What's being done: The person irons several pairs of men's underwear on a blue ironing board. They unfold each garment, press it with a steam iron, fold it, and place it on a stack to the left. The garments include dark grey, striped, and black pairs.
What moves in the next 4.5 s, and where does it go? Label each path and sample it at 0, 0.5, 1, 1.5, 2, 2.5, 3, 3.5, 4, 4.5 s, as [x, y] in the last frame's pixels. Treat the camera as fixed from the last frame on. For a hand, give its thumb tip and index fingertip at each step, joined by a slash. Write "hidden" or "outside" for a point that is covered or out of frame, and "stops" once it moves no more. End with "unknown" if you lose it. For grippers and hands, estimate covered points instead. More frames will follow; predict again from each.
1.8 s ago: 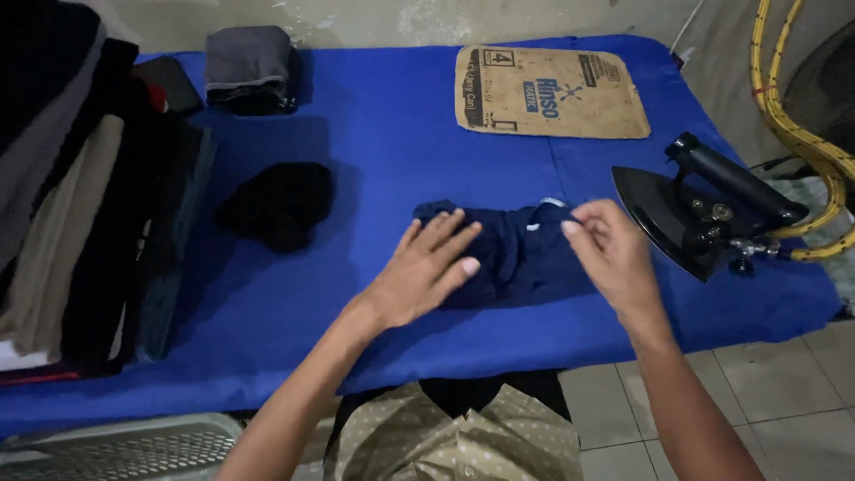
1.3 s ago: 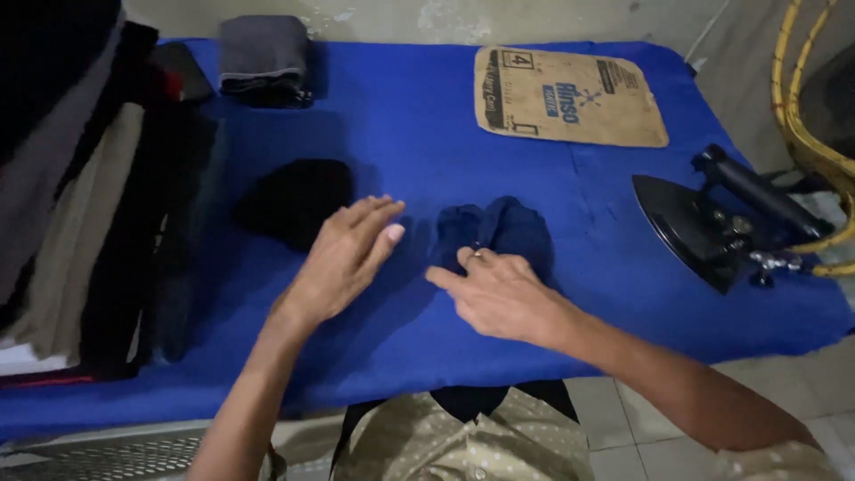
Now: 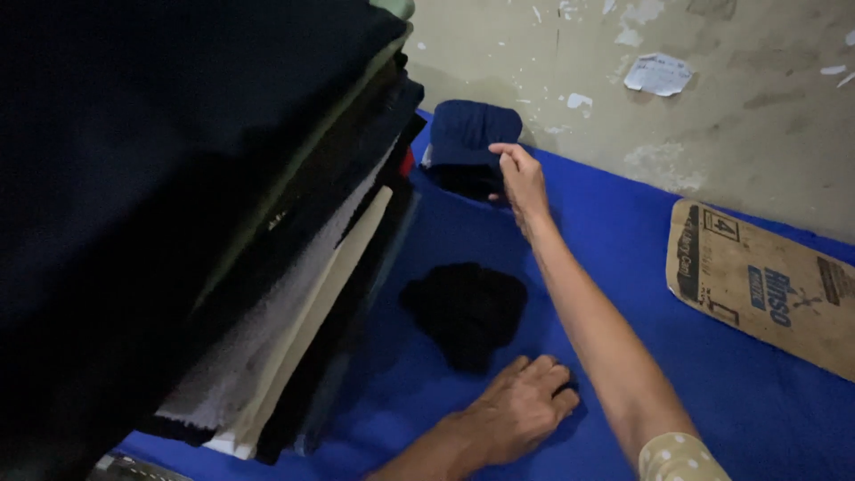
black underwear: [465, 311] [476, 327] [657, 353] [713, 409] [816, 424] outside outside [786, 400] [746, 411] [763, 419]
left hand: [561, 409]/[563, 406] [560, 409]/[564, 402] [582, 391]/[599, 335] [631, 376]/[649, 322] [650, 364]/[685, 328] outside [729, 411]/[664, 403] outside [625, 429]/[656, 437] [652, 433]/[696, 390]
right hand: [504, 159]/[489, 148] [492, 294]/[484, 287] [740, 337]/[721, 317] [844, 448]/[822, 385] outside outside outside outside outside outside

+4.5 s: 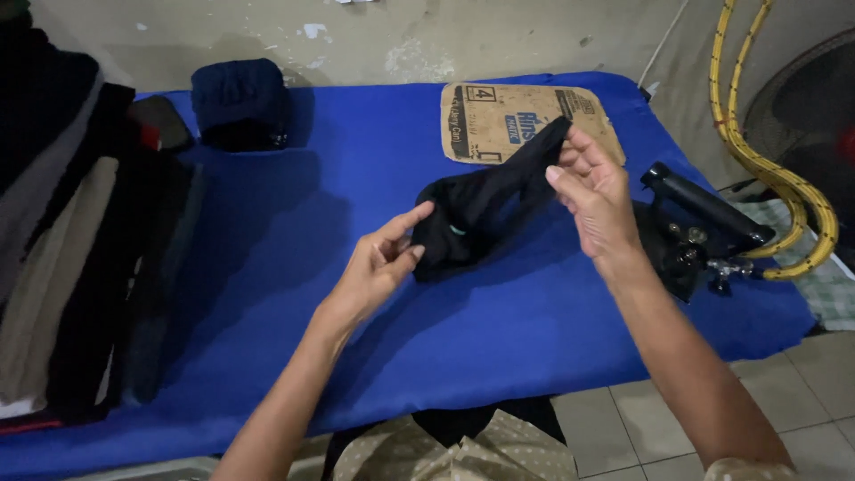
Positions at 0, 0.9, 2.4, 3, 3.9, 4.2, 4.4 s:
black underwear: [488, 207] [485, 238] [465, 203] [471, 183] [462, 262] stops
black steam iron: [688, 237] [688, 237] [688, 237] [688, 237] [674, 237] [648, 237] [588, 221]
left hand: [420, 253]/[430, 206] [429, 239]/[418, 198] [349, 193]/[327, 173] [349, 155]/[360, 140] [358, 335]/[378, 322] [351, 328]/[368, 309] [339, 319]/[353, 300]
right hand: [549, 170]/[561, 128] [556, 218]/[539, 184] [638, 202]/[620, 188] [608, 141]/[601, 117] [663, 193]/[684, 180] [631, 191]/[648, 194] [575, 181]/[588, 163]

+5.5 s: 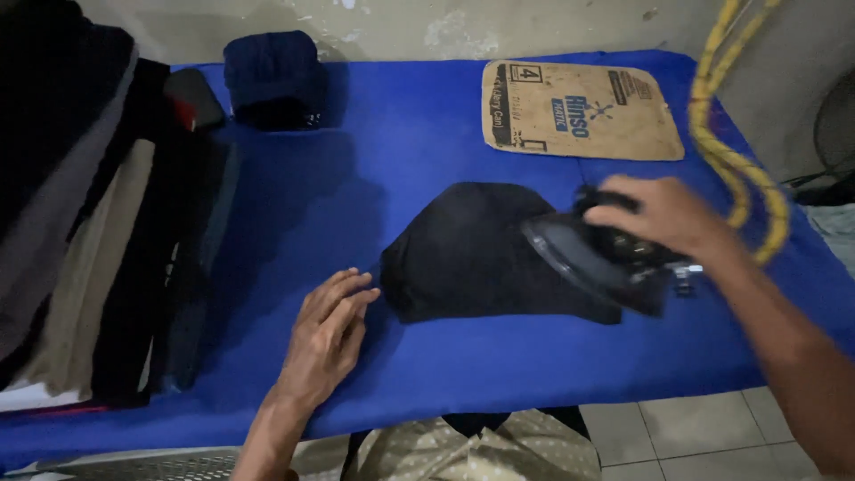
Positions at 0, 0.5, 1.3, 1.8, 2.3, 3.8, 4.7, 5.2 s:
black underwear: [481, 254] [481, 254] [487, 291] [454, 282] [450, 263] [494, 253] [473, 260] [478, 240]
black steam iron: [612, 254] [713, 250] stops
left hand: [363, 310]/[376, 293] [392, 325]/[407, 304] [336, 214]/[346, 198] [353, 228]/[347, 203] [354, 238]/[350, 216] [469, 278]/[472, 248] [447, 255]/[452, 247] [428, 224]/[438, 228]
right hand: [593, 214]/[598, 210] [660, 261]/[661, 259] [677, 182]/[658, 174] [509, 282]/[504, 274] [472, 262]/[472, 270] [548, 273]/[556, 271] [466, 226]/[464, 201] [449, 270]/[448, 274]

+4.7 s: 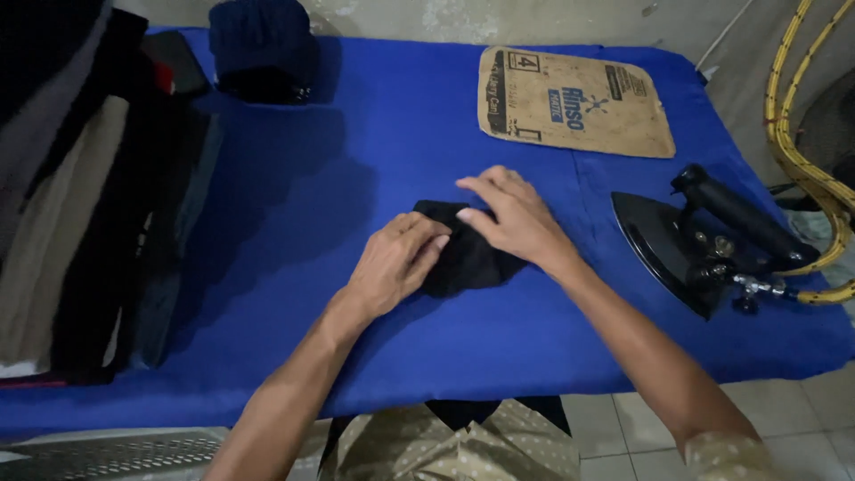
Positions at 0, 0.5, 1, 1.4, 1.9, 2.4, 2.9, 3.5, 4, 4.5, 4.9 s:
black underwear: [468, 251] [475, 231] [487, 213] [503, 262] [488, 236] [459, 287] [503, 195] [486, 263] [500, 234] [481, 251] [491, 159]
left hand: [444, 243]/[449, 236] [426, 210]/[436, 215] [424, 151]/[435, 161] [418, 212]/[415, 193] [437, 184]/[449, 177] [459, 193]/[493, 216] [362, 226]/[366, 223] [355, 217]/[337, 224] [345, 222]/[364, 208] [323, 193]/[335, 167] [324, 203]/[340, 189]
right hand: [463, 215]/[462, 189] [447, 258]/[446, 262] [518, 193]/[512, 199] [551, 209]/[546, 209] [561, 224]/[547, 226] [501, 387]/[535, 383] [598, 148]/[587, 141] [673, 182]/[664, 185] [676, 170]/[664, 163] [666, 157]/[664, 148] [667, 157]/[655, 153]

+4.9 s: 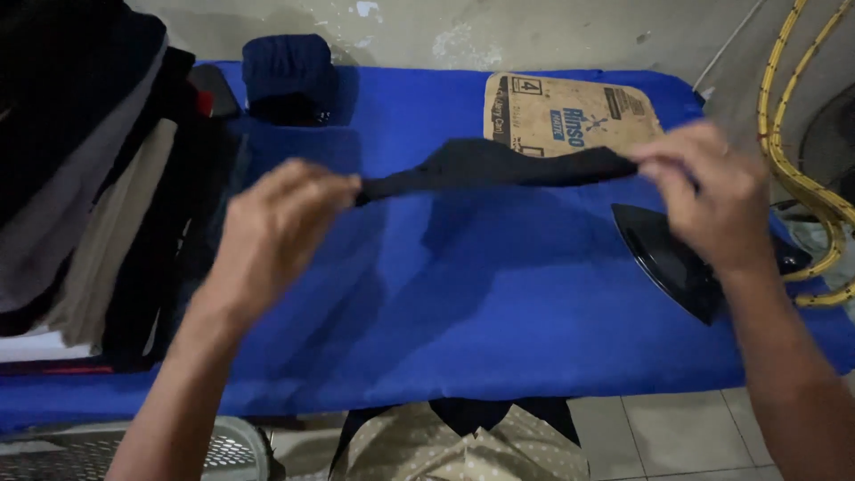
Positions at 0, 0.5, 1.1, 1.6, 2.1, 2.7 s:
black underwear: [488, 166] [459, 261] [450, 270] [451, 287] [494, 281] [487, 273]
left hand: [341, 204]/[354, 192] [354, 313]/[363, 293] [355, 279]/[340, 270] [351, 277]/[339, 271] [448, 257]/[445, 241] [457, 275]/[448, 244]
right hand: [649, 163]/[637, 160] [558, 272]/[548, 262] [456, 212]/[456, 202] [445, 285]/[431, 248] [561, 266]/[561, 253] [539, 254]/[546, 239]

